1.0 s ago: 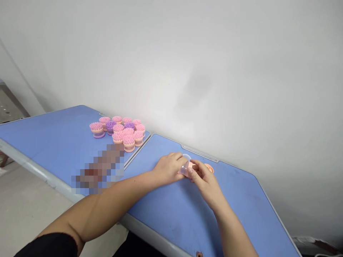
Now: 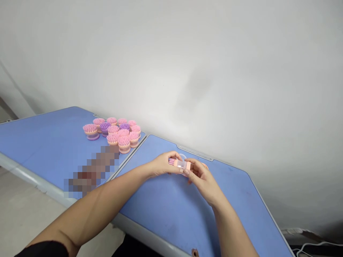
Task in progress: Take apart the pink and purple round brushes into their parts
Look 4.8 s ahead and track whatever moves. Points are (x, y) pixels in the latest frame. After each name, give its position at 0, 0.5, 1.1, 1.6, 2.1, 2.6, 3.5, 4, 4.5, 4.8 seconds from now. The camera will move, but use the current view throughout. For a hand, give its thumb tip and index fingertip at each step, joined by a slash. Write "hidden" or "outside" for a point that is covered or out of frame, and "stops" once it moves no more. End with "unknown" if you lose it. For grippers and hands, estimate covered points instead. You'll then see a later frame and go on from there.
pink bristle brush head: (173, 162) (173, 160) (171, 155) (184, 170) (178, 169) (182, 168) (176, 169) (173, 169) (179, 159) (174, 164)
peach round brush cap: (188, 166) (187, 171) (187, 180) stops
clear plastic brush body: (181, 165) (180, 155) (180, 157) (191, 170) (186, 169) (191, 169) (188, 168) (187, 168) (208, 159) (206, 176)
left hand: (186, 171)/(182, 163) (180, 149)/(177, 153) (184, 159)/(179, 153) (189, 180)/(192, 164) (180, 151)/(183, 169) (188, 165)/(187, 164) (185, 157)/(184, 164) (183, 155)/(180, 169) (185, 164)/(183, 155) (182, 174)/(178, 163)
right hand: (185, 169)/(183, 162) (184, 175)/(192, 176) (188, 166)/(190, 174) (194, 158)/(186, 175) (189, 163)/(187, 168) unknown

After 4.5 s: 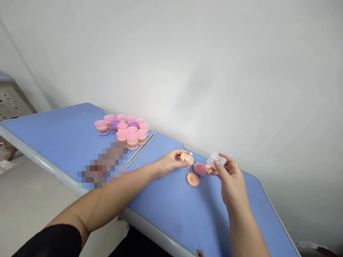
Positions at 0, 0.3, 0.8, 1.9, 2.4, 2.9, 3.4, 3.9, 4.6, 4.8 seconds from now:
pink bristle brush head: (186, 158) (181, 163) (187, 166) stops
clear plastic brush body: (216, 161) (212, 177) (206, 173) (204, 171) hidden hidden hidden hidden (206, 170) (206, 170)
pink bristle brush head: (141, 134) (141, 134) (141, 134) (139, 136) (181, 154) (190, 165) (187, 164) (183, 165) (187, 164) (187, 163)
peach round brush cap: (141, 142) (141, 142) (141, 142) hidden (200, 163) (206, 170) (203, 170) (209, 164) (216, 180) (214, 181)
clear plastic brush body: hidden hidden hidden hidden (188, 159) (198, 167) (193, 167) (191, 164) (193, 161) (193, 161)
left hand: (192, 164)/(190, 155) (188, 173)/(184, 162) (185, 170)/(186, 158) (149, 143)/(151, 137) (187, 153)/(186, 150) (195, 166)/(193, 161) (196, 165)/(192, 157) (191, 153)/(187, 165) (193, 160)/(189, 159) (192, 160)/(188, 160)
right hand: (215, 160)/(218, 154) (208, 176)/(212, 172) (203, 171)/(208, 164) (203, 166)/(203, 165) (204, 159)/(194, 165) (205, 159)/(196, 172) (201, 161)/(192, 166) (201, 163)/(201, 154) (212, 178)/(220, 180) (210, 175)/(216, 178)

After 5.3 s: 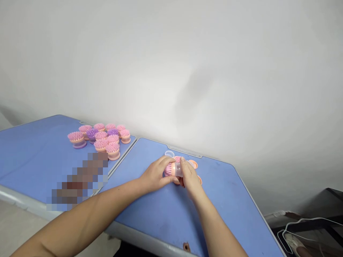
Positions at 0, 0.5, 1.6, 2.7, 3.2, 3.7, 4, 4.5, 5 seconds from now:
pink bristle brush head: (170, 169) (163, 172) (168, 165) (168, 174) (169, 177) stops
clear plastic brush body: (178, 169) (172, 170) (177, 165) (188, 187) (189, 179) stops
pink bristle brush head: (113, 148) (113, 148) (113, 148) (113, 148) (113, 148) (113, 148) (108, 144) (119, 147) (131, 151)
left hand: (178, 180)/(176, 163) (171, 156)/(169, 173) (176, 167)/(173, 162) unknown
right hand: (180, 157)/(176, 168) (171, 165)/(171, 166) (176, 166)/(176, 154) (190, 190)/(188, 184) (188, 173)/(190, 166) (183, 169)/(185, 166) (180, 170)/(183, 169) (178, 171)/(181, 170) (177, 167)/(179, 166)

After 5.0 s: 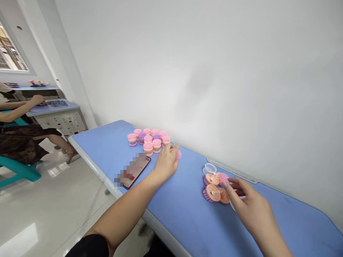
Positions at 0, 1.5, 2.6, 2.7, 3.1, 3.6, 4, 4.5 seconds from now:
pink bristle brush head: (177, 153) (213, 178) (208, 179) (208, 179) (208, 177) (206, 173) (217, 172) (216, 174)
peach round brush cap: hidden (223, 184) (226, 187) (226, 187) (225, 182) (234, 181) (243, 185) hidden
clear plastic brush body: hidden (214, 180) (216, 184) (215, 183) (215, 179) (215, 176) (220, 166) (224, 171)
left hand: (176, 160)/(181, 148) (221, 166)/(214, 181) (222, 170)/(218, 188) (220, 170)/(217, 187) (218, 166)/(215, 177) (215, 161)/(211, 170) (217, 167)/(222, 168) (221, 172)/(222, 170)
right hand: (224, 182)/(225, 182) (220, 190)/(213, 171) (219, 193)/(217, 177) (217, 192)/(217, 178) (219, 187)/(221, 172) (229, 186)/(232, 175) (233, 186)/(246, 185) (237, 178)/(240, 184)

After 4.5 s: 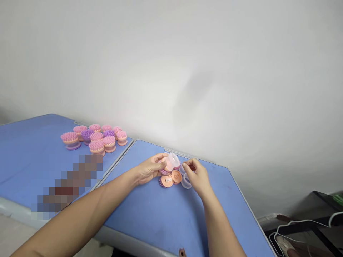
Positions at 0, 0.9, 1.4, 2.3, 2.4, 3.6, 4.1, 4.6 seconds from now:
pink bristle brush head: (166, 166) (164, 172) (165, 170) (156, 154) (157, 155) (157, 166) stops
clear plastic brush body: (173, 161) (174, 169) (174, 170) (195, 165) (195, 167) hidden hidden hidden
left hand: (170, 163)/(173, 159) (172, 157)/(171, 173) (174, 158)/(167, 169) (167, 154)/(162, 150) (167, 157)/(162, 150) (130, 145)/(128, 135) (126, 145)/(129, 142) (127, 144)/(131, 144)
right hand: (183, 164)/(186, 168) (173, 168)/(171, 164) (172, 169)/(169, 164) (192, 167)/(194, 157) (193, 167)/(197, 158) (186, 166)/(189, 168) (185, 167)/(188, 168) (183, 166)/(184, 166)

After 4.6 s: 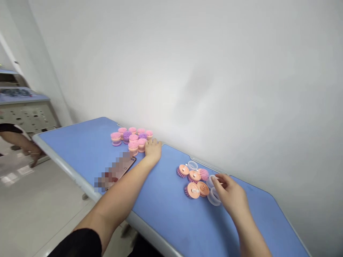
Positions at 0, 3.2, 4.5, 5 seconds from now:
pink bristle brush head: hidden (216, 181) (206, 177) (201, 173)
peach round brush cap: hidden (232, 177) (232, 191) hidden
clear plastic brush body: hidden (202, 168) (206, 179) (203, 175)
left hand: (157, 146)/(160, 146) (202, 169)/(202, 172) (208, 184)/(203, 175) (201, 162)/(196, 173)
right hand: (212, 177)/(213, 178) (224, 178)/(232, 178) (212, 171)/(207, 183) (201, 178)/(211, 162)

